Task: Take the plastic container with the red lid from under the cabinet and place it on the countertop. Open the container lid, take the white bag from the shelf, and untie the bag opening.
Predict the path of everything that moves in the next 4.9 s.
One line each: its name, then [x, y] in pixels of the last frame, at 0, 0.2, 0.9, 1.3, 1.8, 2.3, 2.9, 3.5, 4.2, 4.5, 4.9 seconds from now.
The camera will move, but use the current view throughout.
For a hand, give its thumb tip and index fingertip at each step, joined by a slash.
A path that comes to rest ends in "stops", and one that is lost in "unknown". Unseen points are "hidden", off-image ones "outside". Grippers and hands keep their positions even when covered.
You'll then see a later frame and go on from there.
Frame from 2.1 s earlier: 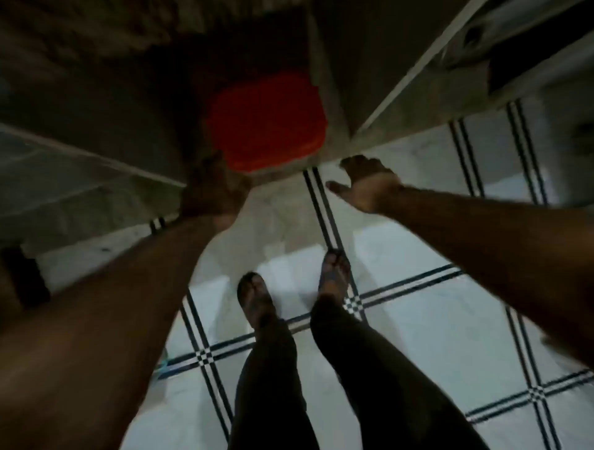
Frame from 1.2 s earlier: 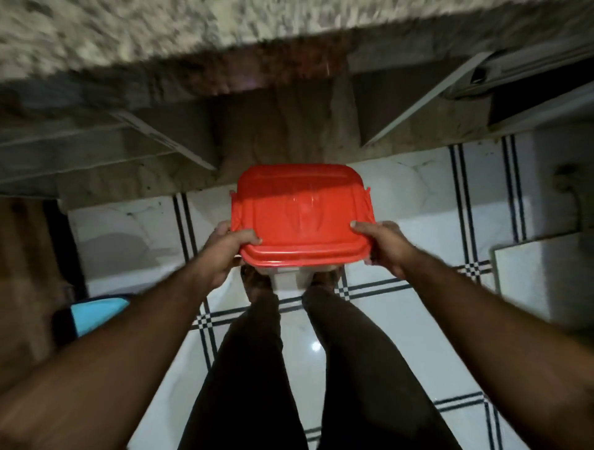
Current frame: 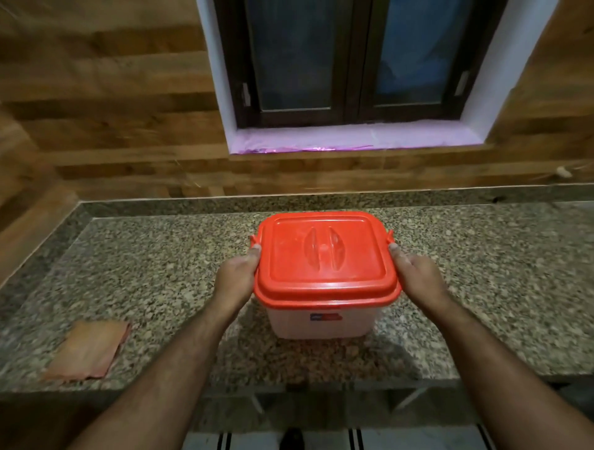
translucent plastic container: [324, 315] [315, 294] [319, 298] [321, 281] [325, 263] [321, 247] [318, 251] [315, 256] stops
red plastic lid: [325, 256] [322, 243] [323, 249] [318, 243] [315, 197] [408, 163] [410, 262] [386, 265] stops
left hand: [257, 243]/[264, 273] [259, 229]/[260, 260] [254, 252]/[267, 265] [244, 236]/[262, 248] [221, 238]/[235, 239] [376, 273]/[339, 282] [375, 278]/[337, 283] [315, 212]/[306, 212] outside outside outside
right hand: [393, 245]/[394, 280] [383, 232]/[383, 266] [392, 247]/[381, 265] [362, 227]/[376, 234] [358, 183]/[360, 178] [421, 172]/[445, 153] [416, 296]/[412, 291] [365, 173]/[369, 192] outside outside outside

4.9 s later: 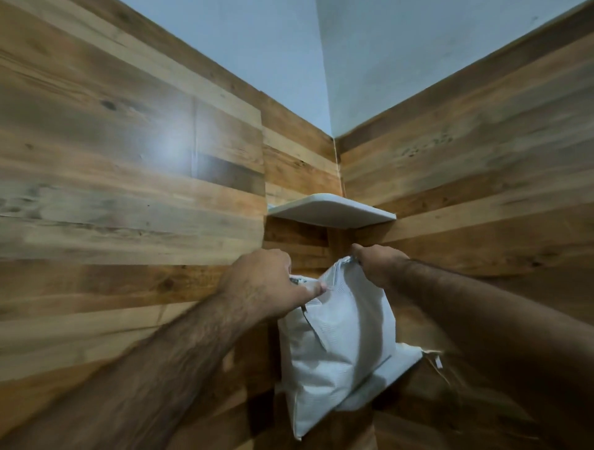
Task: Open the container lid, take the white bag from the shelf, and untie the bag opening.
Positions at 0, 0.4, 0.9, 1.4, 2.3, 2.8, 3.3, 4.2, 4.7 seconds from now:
white plastic bag: [336, 339] [336, 327] [469, 435] hidden hidden hidden hidden hidden hidden
left hand: [326, 280]/[285, 284] [306, 248]/[290, 275] [354, 262]/[330, 329] unknown
right hand: [362, 263]/[351, 248] [370, 247]/[359, 249] [465, 258]/[456, 277] unknown

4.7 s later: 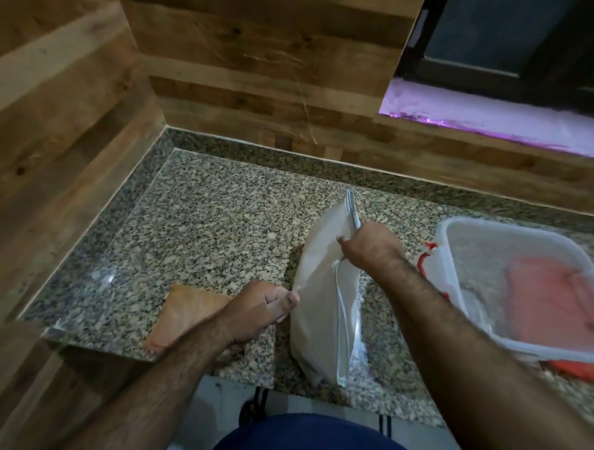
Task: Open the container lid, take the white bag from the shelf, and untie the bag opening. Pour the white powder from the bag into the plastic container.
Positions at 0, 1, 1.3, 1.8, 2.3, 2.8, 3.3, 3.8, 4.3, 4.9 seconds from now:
white plastic bag: [327, 292] [351, 201] [411, 143] [542, 140] outside outside [592, 227] outside [589, 249] [527, 253]
left hand: [299, 290]/[275, 317] [258, 103]/[267, 143] [280, 57]/[307, 89] outside/[402, 14] outside outside outside outside outside [412, 200]/[418, 228]
right hand: [338, 236]/[361, 246] [352, 102]/[395, 137] outside/[476, 27] outside outside outside outside outside outside outside

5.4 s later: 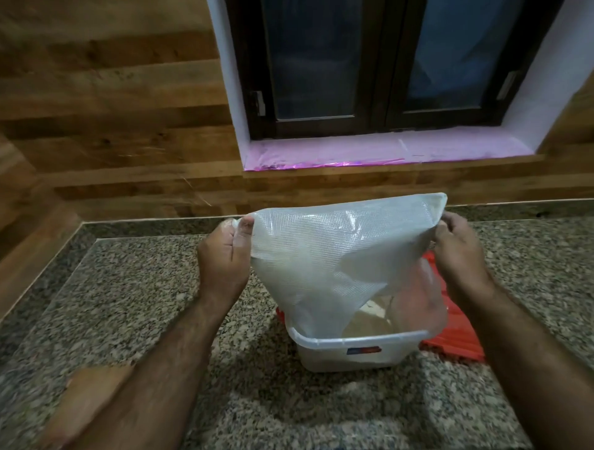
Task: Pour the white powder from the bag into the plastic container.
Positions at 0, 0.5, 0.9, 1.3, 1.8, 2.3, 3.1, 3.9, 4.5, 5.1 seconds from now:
white plastic bag: [336, 258] [334, 257] [325, 261] [331, 268] [336, 266] [343, 263] [355, 264] [345, 244] [328, 251] [320, 222]
left hand: [244, 216]/[242, 249] [266, 202]/[246, 237] [212, 224]/[220, 199] [222, 239]/[232, 200] [241, 199]/[259, 217] [230, 186]/[261, 223] [212, 196]/[239, 192] [256, 176]/[260, 184] [244, 174]/[255, 181] [196, 189]/[228, 201]
right hand: [437, 221]/[424, 213] [336, 223]/[341, 211] [334, 219]/[336, 221] [336, 211]/[338, 217] [354, 197]/[369, 164] [376, 230]/[401, 178] [374, 201]/[381, 205] [383, 198]/[400, 155] [377, 216]/[387, 185] [406, 196]/[387, 210]

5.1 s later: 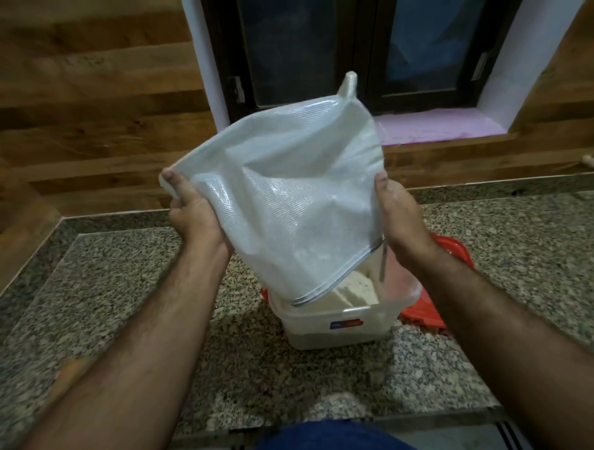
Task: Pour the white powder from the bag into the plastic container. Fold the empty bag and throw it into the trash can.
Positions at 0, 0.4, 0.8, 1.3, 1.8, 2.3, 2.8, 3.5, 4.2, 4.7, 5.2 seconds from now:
translucent plastic container: [345, 302] [345, 302] [345, 302] [345, 302] [345, 302] [345, 302] [345, 302] [345, 302] [381, 263] [445, 272] [445, 272]
red plastic lid: [432, 288] [432, 288] [432, 288] [432, 288] [432, 288] [432, 288] [432, 288] [432, 288] [430, 276] [398, 196] [329, 199]
white plastic bag: [292, 195] [291, 210] [244, 248] [187, 308] [184, 314] [196, 321] [197, 320] [204, 325] stops
left hand: [171, 170]/[206, 183] [199, 207]/[205, 220] [162, 242]/[153, 247] [126, 351]/[137, 355] [142, 359]/[128, 401] [197, 295]/[192, 262] [187, 322]/[192, 267] [292, 254]/[298, 238] [401, 297]/[366, 316] [392, 266]/[375, 279] [266, 168]/[277, 178]
right hand: [378, 170]/[363, 186] [378, 168]/[376, 195] [323, 172]/[323, 183] [227, 236]/[230, 230] [199, 285]/[211, 265] [182, 343]/[203, 306] [176, 383]/[203, 309] [344, 232]/[339, 223] [416, 321]/[421, 317] [431, 216]/[428, 207] [428, 160]/[407, 170]

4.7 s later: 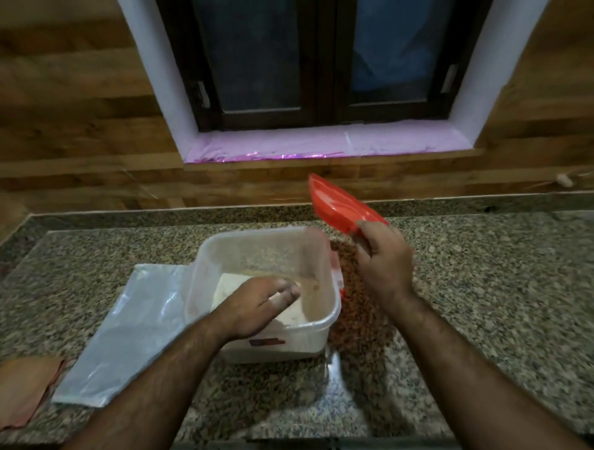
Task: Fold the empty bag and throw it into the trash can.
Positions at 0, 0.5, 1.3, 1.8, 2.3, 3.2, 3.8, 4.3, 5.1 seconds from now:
translucent plastic container: [266, 289] [266, 289] [266, 289] [266, 289] [251, 334] [288, 226] [289, 233] stops
red plastic lid: [347, 210] [266, 211] [266, 275] [268, 275] [267, 274] [292, 187] stops
white plastic bag: [130, 334] [130, 334] [130, 334] [130, 334] [130, 334] [130, 334] [130, 334] [147, 332] [148, 333]
left hand: [302, 287]/[297, 297] [175, 181]/[196, 190] [219, 245]/[215, 249] [224, 248]/[196, 275] [240, 289]/[223, 267] [278, 191]/[265, 183] [247, 222]/[233, 210] [130, 304]/[120, 296] [111, 325]/[115, 318]
right hand: [356, 235]/[354, 225] [343, 179]/[324, 188] [314, 245]/[322, 257] [309, 255]/[333, 266] [281, 300]/[306, 267] [308, 199]/[323, 184] [277, 249]/[290, 214] [188, 314]/[211, 296] [202, 315]/[204, 310]

